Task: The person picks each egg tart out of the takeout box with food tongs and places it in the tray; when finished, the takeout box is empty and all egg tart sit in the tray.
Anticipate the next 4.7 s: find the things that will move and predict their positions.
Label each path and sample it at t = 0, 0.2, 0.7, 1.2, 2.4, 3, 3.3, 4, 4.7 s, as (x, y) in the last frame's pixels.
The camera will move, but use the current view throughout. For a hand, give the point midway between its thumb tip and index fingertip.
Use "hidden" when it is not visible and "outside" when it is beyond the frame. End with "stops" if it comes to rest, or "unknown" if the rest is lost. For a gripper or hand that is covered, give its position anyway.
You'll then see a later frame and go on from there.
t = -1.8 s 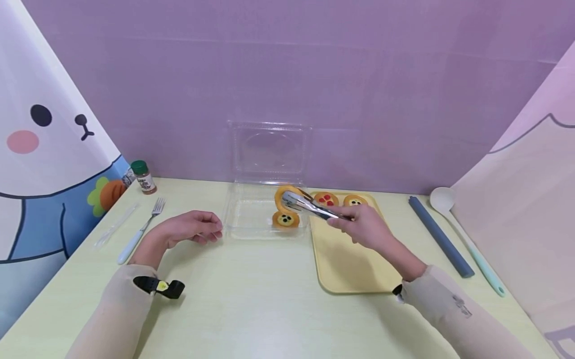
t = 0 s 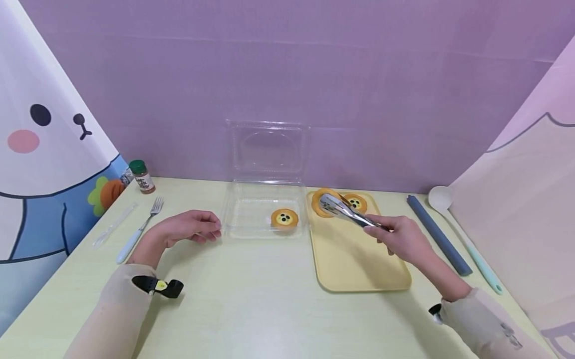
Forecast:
metal food tongs: (353, 215) (356, 216) (358, 228) (355, 235) (354, 233) (360, 227) (360, 227) (360, 230) (352, 212)
egg tart with dark berries: (325, 202) (329, 205) (330, 216) (327, 224) (327, 225) (330, 222) (330, 222) (327, 225) (328, 227)
right hand: (363, 225) (366, 228) (366, 236) (363, 241) (362, 240) (368, 234) (369, 232) (368, 236) (362, 219)

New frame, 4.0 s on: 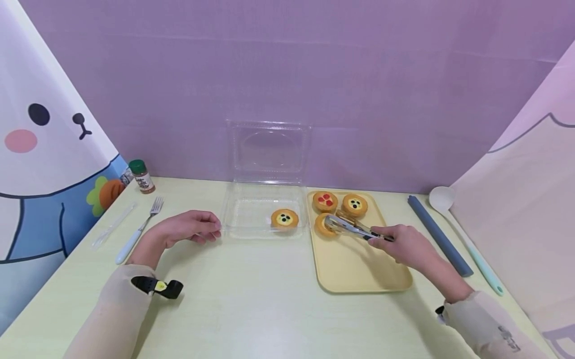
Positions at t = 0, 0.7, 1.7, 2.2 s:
metal food tongs: (360, 230) (353, 213) (313, 213) (310, 214)
right hand: (369, 236) (363, 219) (320, 216) (315, 217)

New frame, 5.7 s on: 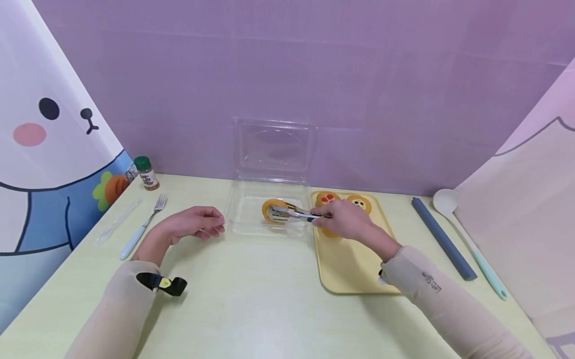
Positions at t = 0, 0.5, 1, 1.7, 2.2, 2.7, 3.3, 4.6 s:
metal food tongs: (302, 214) (304, 211) (306, 209) (309, 210) (315, 211) (320, 210) (335, 209) (374, 220)
egg tart with dark berries: (275, 210) (276, 207) (278, 204) (281, 202) (286, 203) (291, 201) (307, 197) (346, 205)
right hand: (309, 219) (311, 215) (314, 213) (317, 215) (323, 217) (330, 219) (344, 217) (382, 230)

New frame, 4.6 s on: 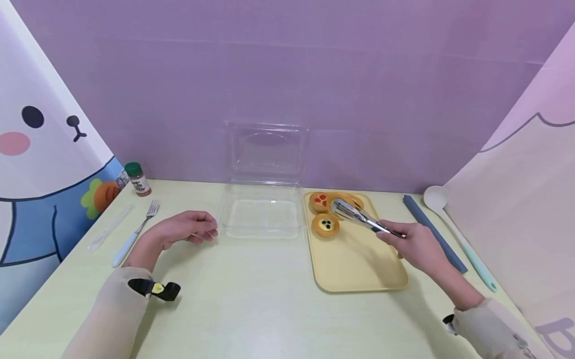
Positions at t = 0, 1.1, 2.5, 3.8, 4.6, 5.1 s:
metal food tongs: (368, 220) (381, 235) (380, 239) (390, 234) stops
egg tart with dark berries: (341, 206) (355, 222) (353, 229) stops
right hand: (376, 230) (390, 244) (390, 248) (399, 241) stops

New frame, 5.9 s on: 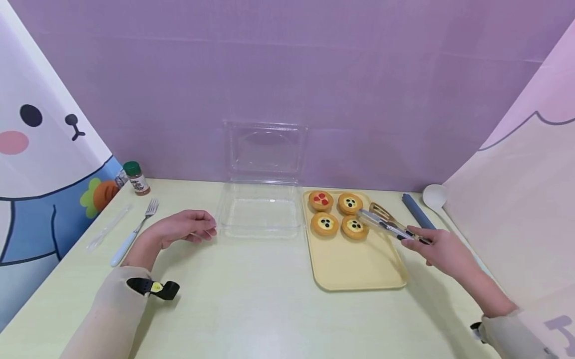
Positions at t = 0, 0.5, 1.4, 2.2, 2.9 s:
metal food tongs: (395, 225) (407, 216) (408, 219) (408, 226) (408, 227)
right hand: (403, 234) (415, 224) (414, 224) (415, 231) (415, 233)

